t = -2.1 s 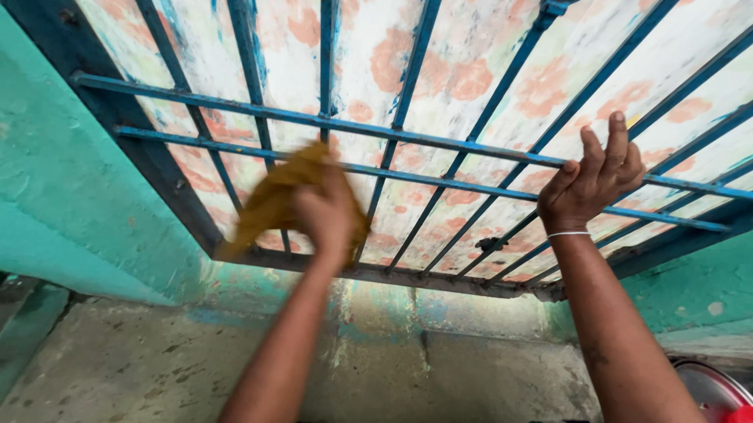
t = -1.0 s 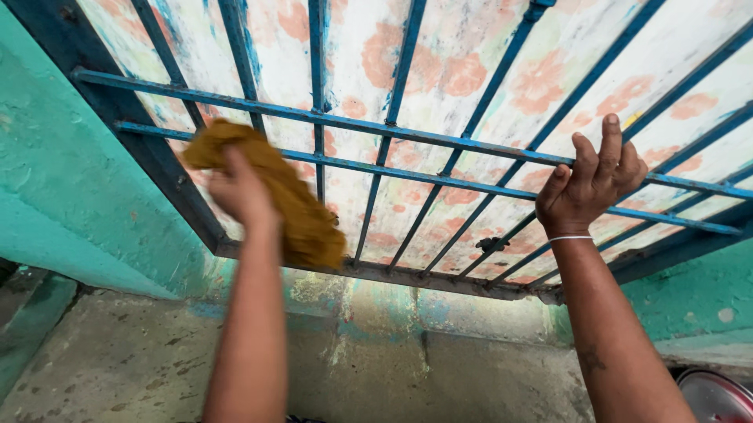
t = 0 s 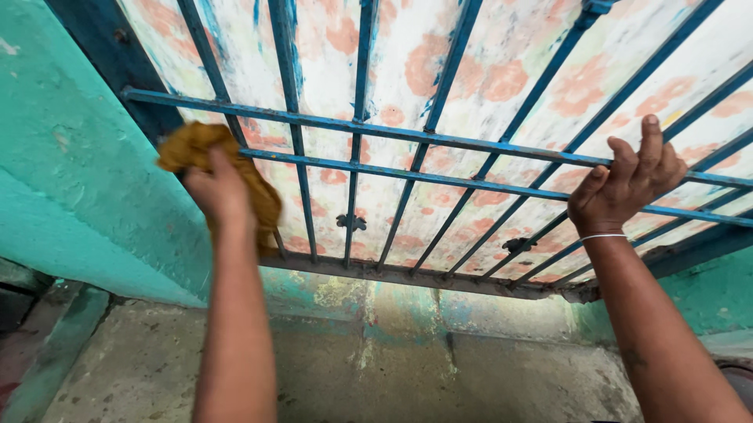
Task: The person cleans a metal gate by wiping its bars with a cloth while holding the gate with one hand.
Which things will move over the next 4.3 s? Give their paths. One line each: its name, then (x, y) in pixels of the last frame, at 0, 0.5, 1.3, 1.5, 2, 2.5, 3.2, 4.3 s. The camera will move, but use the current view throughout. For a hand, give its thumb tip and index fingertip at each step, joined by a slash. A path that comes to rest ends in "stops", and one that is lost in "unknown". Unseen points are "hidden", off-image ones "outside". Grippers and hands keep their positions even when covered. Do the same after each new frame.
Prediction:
mustard yellow cloth: (229, 176) (452, 250) (420, 234) (486, 232) (484, 219) (446, 216) (551, 230) (619, 230)
left hand: (212, 145)/(215, 159) (455, 217)/(434, 221) (373, 192)/(364, 110) (369, 193)/(357, 107) (370, 195)/(361, 108) (373, 193)/(365, 106) (380, 196)/(359, 105) (351, 173)/(339, 125)
right hand: (602, 166)/(607, 142) (503, 242)/(560, 195) (433, 207)/(430, 186) (529, 204)/(554, 178) (430, 188)/(459, 164) (440, 200)/(428, 191) (573, 207)/(584, 192) (634, 219)/(676, 206)

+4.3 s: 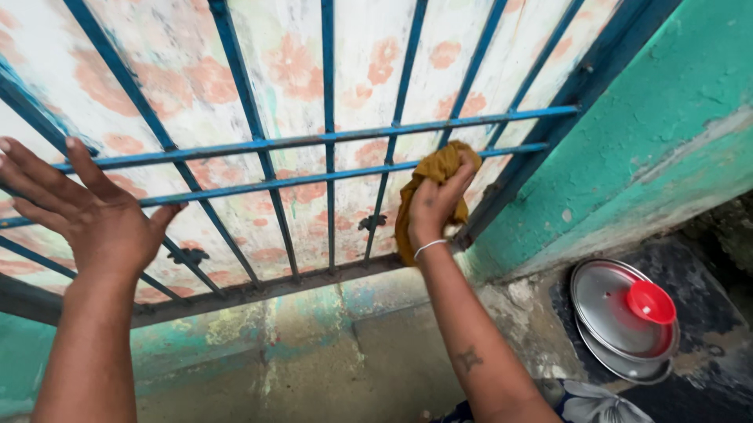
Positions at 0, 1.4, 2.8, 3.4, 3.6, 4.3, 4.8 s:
mustard yellow cloth: (433, 190) (421, 190) (351, 219) (428, 199) (404, 236) (401, 249) (471, 192)
left hand: (151, 216)/(76, 178) (169, 216)/(74, 167) (172, 214)/(74, 158) (158, 221)/(86, 176) stops
right hand: (440, 177)/(467, 156) (425, 170)/(444, 156) (378, 193)/(404, 170) (406, 200)/(445, 200) (404, 223)/(433, 218) (406, 236)/(418, 225) (487, 168)/(507, 159)

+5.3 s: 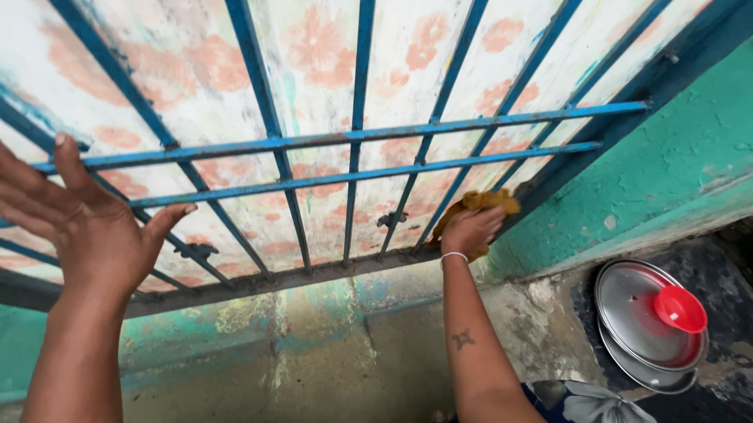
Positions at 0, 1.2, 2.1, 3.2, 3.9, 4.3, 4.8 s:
mustard yellow cloth: (476, 214) (447, 248) (442, 245) (405, 248) (424, 205) (405, 245) (398, 210)
left hand: (154, 218)/(65, 178) (157, 222)/(69, 175) (149, 223)/(55, 181) (164, 217)/(80, 175) (167, 221)/(72, 177) (168, 219)/(70, 176) (174, 213)/(71, 159)
right hand: (475, 207)/(503, 204) (462, 224)/(472, 212) (457, 226)/(482, 219) (422, 235)/(441, 230) (446, 177)/(480, 170) (418, 239)/(444, 228) (377, 199)/(399, 186)

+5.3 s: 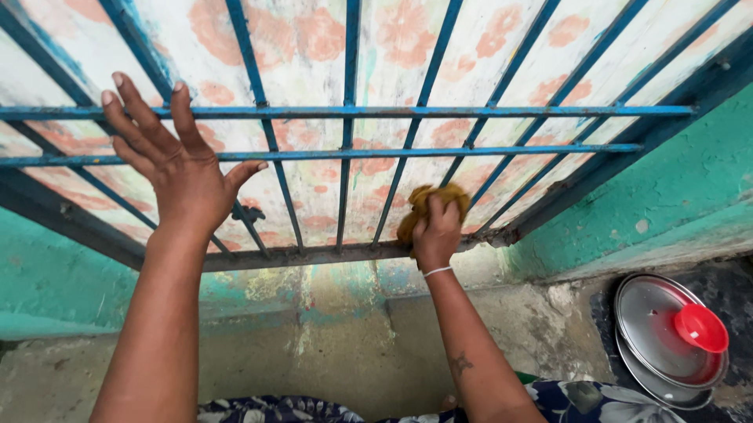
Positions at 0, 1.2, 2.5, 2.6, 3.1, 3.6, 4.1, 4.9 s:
mustard yellow cloth: (431, 209) (419, 205) (379, 208) (381, 217) (358, 255) (331, 198) (329, 246) (296, 264)
left hand: (246, 171)/(176, 100) (250, 168)/(176, 101) (256, 164)/(183, 101) (256, 165)/(183, 103) (256, 168)/(181, 105) (262, 163)/(188, 98) (262, 163)/(183, 93) (239, 157)/(185, 87)
right hand: (429, 211)/(435, 193) (407, 215)/(418, 193) (394, 190)/(399, 170) (388, 201)/(393, 179) (358, 246)/(358, 228) (336, 194)/(340, 171) (329, 242)/(332, 222) (303, 258)/(296, 239)

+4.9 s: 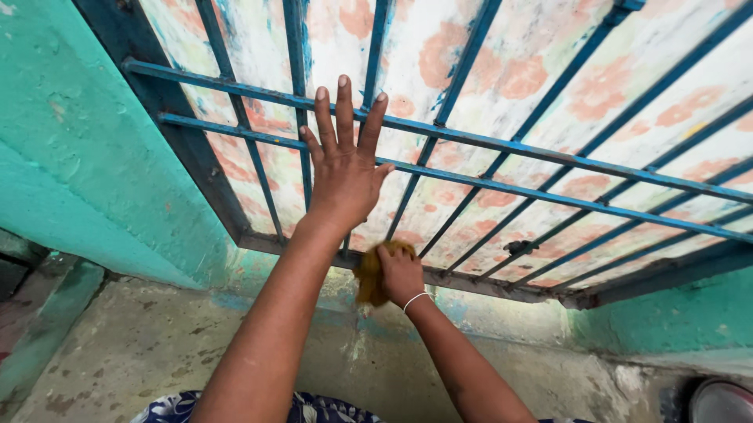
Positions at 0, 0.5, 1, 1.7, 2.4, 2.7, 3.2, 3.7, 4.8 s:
mustard yellow cloth: (379, 270) (433, 266) (267, 191) (186, 144) (178, 168) (160, 149) (212, 152) (215, 158) (299, 188)
left hand: (387, 163)/(383, 97) (404, 212)/(382, 185) (197, 145)/(179, 131) (176, 105)/(137, 108) (133, 102)/(91, 82) (152, 107)/(102, 121) (229, 121)/(203, 108) (195, 105)/(187, 92) (305, 141)/(290, 130)
right hand: (387, 266)/(384, 246) (424, 247)/(444, 206) (576, 186)/(587, 158) (621, 191)/(679, 171) (630, 198)/(652, 182) (625, 196)/(678, 174) (615, 194)/(627, 185) (608, 189)/(617, 193) (613, 195)/(672, 173)

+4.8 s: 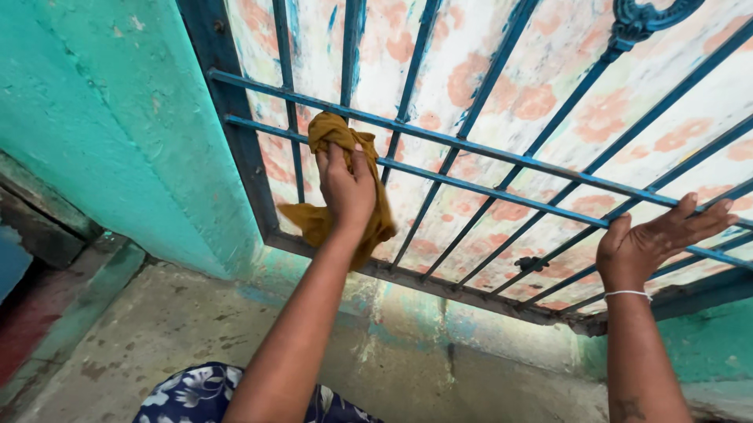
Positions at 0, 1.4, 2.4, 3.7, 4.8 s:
mustard yellow cloth: (347, 188) (283, 170) (291, 211) (340, 217) (426, 206)
left hand: (357, 148)/(345, 139) (301, 160)/(293, 165) (313, 201)/(290, 194) (364, 230)/(355, 227) (449, 216)/(445, 205)
right hand: (630, 221)/(686, 203) (631, 223)/(687, 206) (642, 230)/(691, 208) (638, 226)/(701, 206) (628, 228)/(710, 204)

